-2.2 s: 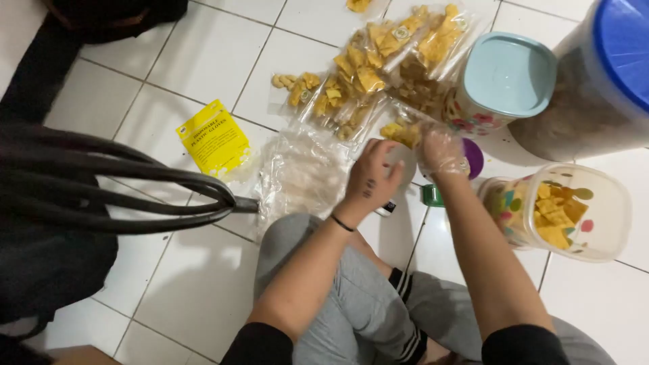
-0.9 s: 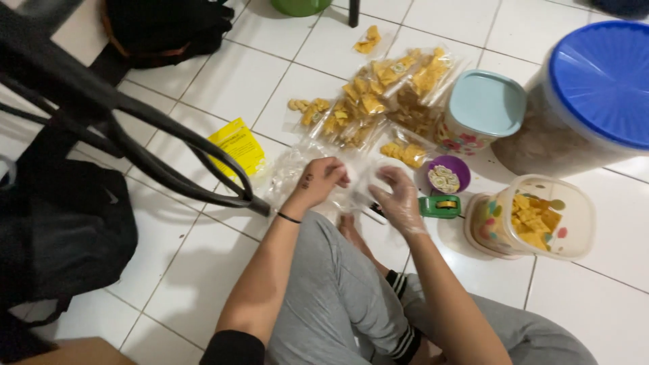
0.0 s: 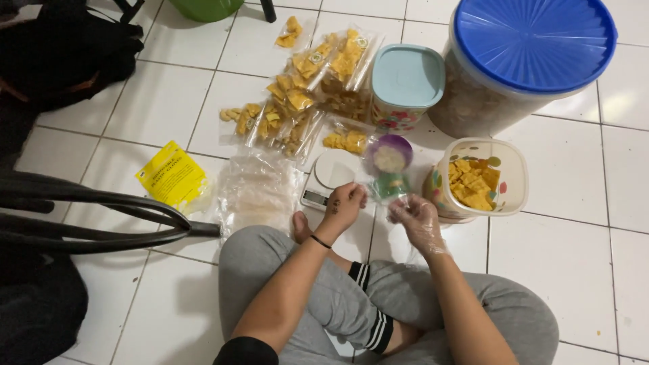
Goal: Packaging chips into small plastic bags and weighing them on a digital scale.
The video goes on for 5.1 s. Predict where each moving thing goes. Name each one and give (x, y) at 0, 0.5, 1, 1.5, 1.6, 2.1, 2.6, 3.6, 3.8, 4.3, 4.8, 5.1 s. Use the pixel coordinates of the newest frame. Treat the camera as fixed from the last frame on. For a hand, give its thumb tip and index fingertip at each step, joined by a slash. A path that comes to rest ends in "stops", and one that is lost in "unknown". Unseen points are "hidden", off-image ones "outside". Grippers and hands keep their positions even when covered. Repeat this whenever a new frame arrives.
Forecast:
clear plastic bag: (383, 182) (386, 204) (389, 195) (385, 196) (384, 196) (375, 203) (376, 200) (378, 199) (376, 196) (372, 191) (382, 183) (378, 179)
left hand: (362, 188)/(367, 197) (355, 191)/(360, 196) (362, 185)/(359, 185) (351, 175)/(350, 188) (352, 174)/(349, 189) (368, 188)/(351, 207) (386, 202)/(370, 220) (383, 207)/(369, 222) (388, 209)/(374, 225) (391, 210)/(378, 221) (404, 224)/(387, 233) (370, 179)/(361, 176)
right hand: (391, 209)/(395, 206) (429, 197)/(432, 187) (423, 194)/(429, 193) (419, 201)/(433, 203) (416, 200)/(429, 203) (375, 217)/(392, 190) (372, 227)/(379, 220) (389, 222)/(384, 213) (391, 218)/(394, 198) (390, 215)/(390, 202) (394, 201)/(402, 179) (416, 192)/(400, 178)

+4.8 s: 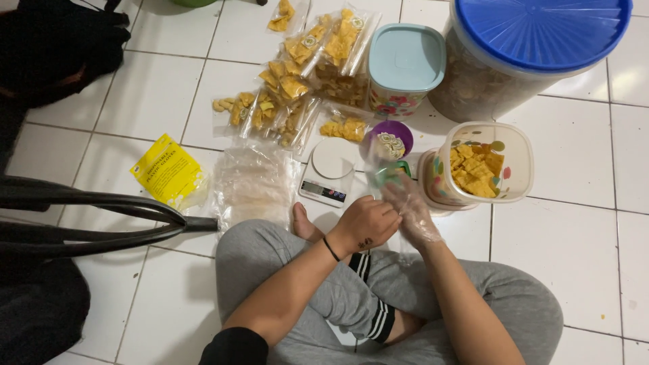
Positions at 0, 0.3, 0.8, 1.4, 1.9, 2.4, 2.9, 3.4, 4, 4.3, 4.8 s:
clear plastic bag: (379, 172) (376, 168) (380, 184) (382, 187) (379, 191) (392, 184) (400, 188) (402, 192) (311, 130) (295, 131) (317, 133)
white digital scale: (329, 169) (329, 169) (329, 169) (329, 169) (329, 169) (329, 169) (329, 169) (329, 169) (329, 169) (322, 173) (338, 158)
left hand: (402, 214)/(385, 224) (367, 169)/(358, 166) (367, 170)/(375, 174) (376, 171)/(384, 176) (369, 169)/(378, 175) (356, 166)/(367, 184) (364, 168)/(371, 189) (360, 168)/(370, 182) (271, 130)/(282, 140) (264, 129)/(271, 140) (275, 129)/(283, 139)
right hand: (392, 191)/(400, 168) (415, 182)/(398, 167) (392, 201)/(385, 183) (402, 184)/(379, 181) (387, 203)/(375, 197) (416, 207)/(406, 192) (421, 188)/(431, 179) (433, 185)/(437, 182) (349, 213)/(348, 194) (326, 184)/(326, 173) (346, 161)/(347, 158)

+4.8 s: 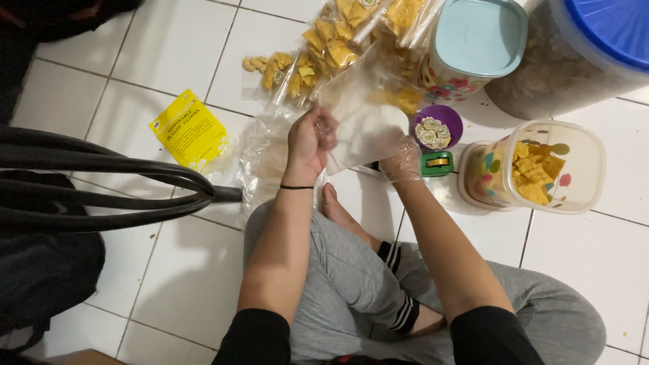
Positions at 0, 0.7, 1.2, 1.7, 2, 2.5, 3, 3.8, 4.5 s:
clear plastic bag: (363, 114) (391, 131) (361, 109) (412, 146) (399, 139) (427, 165) (433, 172) (441, 171) (443, 172)
left hand: (314, 103)/(323, 116) (339, 115)/(348, 128) (330, 110)/(336, 123) (361, 119)/(372, 134) (354, 120)/(364, 134) (391, 145)/(397, 160) (400, 149)/(402, 166) (402, 150)/(408, 166) (402, 149)/(409, 166)
right hand: (382, 143)/(383, 139) (459, 177)/(456, 163) (402, 210)/(400, 194) (513, 175)/(509, 172) (500, 191)/(505, 194) (490, 188)/(511, 155) (496, 186)/(491, 172) (515, 189)/(516, 174) (521, 196)/(540, 185)

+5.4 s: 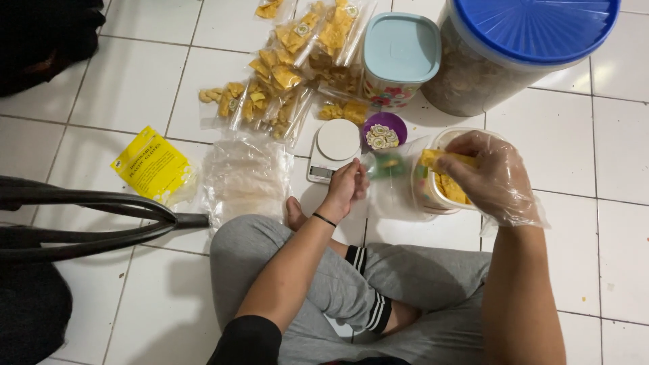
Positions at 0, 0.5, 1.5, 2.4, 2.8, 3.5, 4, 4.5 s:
clear plastic bag: (391, 180) (393, 183) (388, 184) (376, 188) (372, 185) (371, 186) (370, 184) (377, 192)
handful of yellow chips: (442, 160) (412, 166) (376, 180) (359, 187) (355, 189) (356, 190) (356, 189) (358, 185)
right hand: (439, 164)/(446, 153) (428, 173)/(423, 151) (392, 186)/(399, 150) (431, 164)/(438, 150) (434, 165)/(440, 157) (438, 171)/(440, 160) (442, 179)/(440, 170) (433, 172)/(437, 158)

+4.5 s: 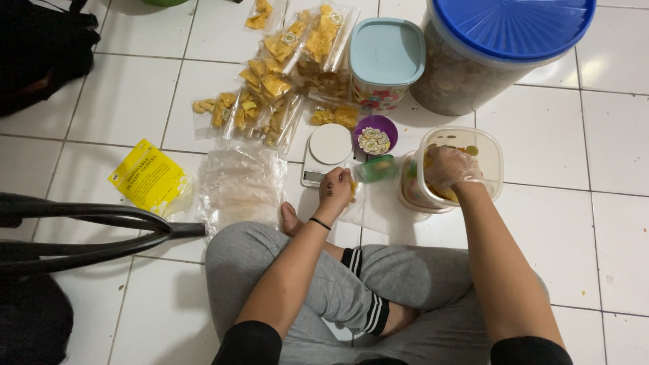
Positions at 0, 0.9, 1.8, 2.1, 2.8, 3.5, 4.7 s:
clear plastic bag: (371, 193) (373, 188) (376, 186) (376, 186) (369, 164) (388, 188) (336, 160)
handful of yellow chips: (352, 187) (346, 183) (348, 187) (349, 188) (346, 186) (396, 222) (349, 190)
handful of yellow chips: hidden (452, 158) (406, 171) (400, 173) (356, 159) (376, 191) (322, 178)
left hand: (348, 171)/(353, 183) (339, 164)/(347, 177) (342, 162)/(351, 170) (343, 163)/(351, 171) (337, 157)/(346, 161) (366, 184)/(370, 176) (317, 141)/(325, 163)
right hand: (425, 171)/(428, 157) (457, 160)/(457, 146) (399, 177)/(411, 162) (400, 175)/(412, 163) (371, 185)/(416, 127) (415, 170)/(406, 180) (371, 148)/(363, 157)

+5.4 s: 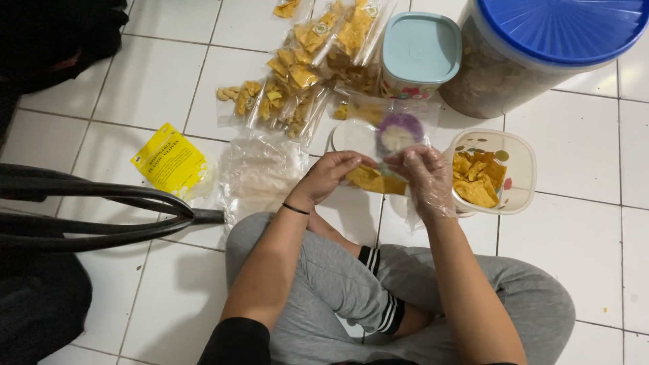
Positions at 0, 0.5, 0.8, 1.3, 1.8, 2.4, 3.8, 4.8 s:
clear plastic bag: (387, 147) (398, 153) (388, 172) (377, 176) (378, 180) (380, 180) (389, 178) (369, 160)
handful of yellow chips: (391, 186) (407, 181) (365, 194) (349, 194) (349, 196) (352, 195) (355, 194) (346, 181)
handful of yellow chips: (363, 177) (376, 160) (365, 163) (358, 164) (359, 166) (361, 164) (362, 162) (344, 147)
square yellow chip: hidden hidden hidden hidden hidden (484, 149) (435, 168) (409, 241)
left hand: (359, 158)/(371, 160) (341, 137)/(352, 151) (352, 148)/(357, 156) (354, 151)/(357, 156) (355, 151)/(359, 159) (357, 148)/(359, 155) (355, 149)/(358, 154) (331, 137)/(340, 147)
right hand: (409, 153)/(408, 155) (438, 155)/(434, 156) (396, 196)/(386, 176) (448, 159)/(458, 152) (444, 165)/(448, 162) (485, 153)/(493, 136) (440, 163)/(446, 147) (424, 198)/(426, 195)

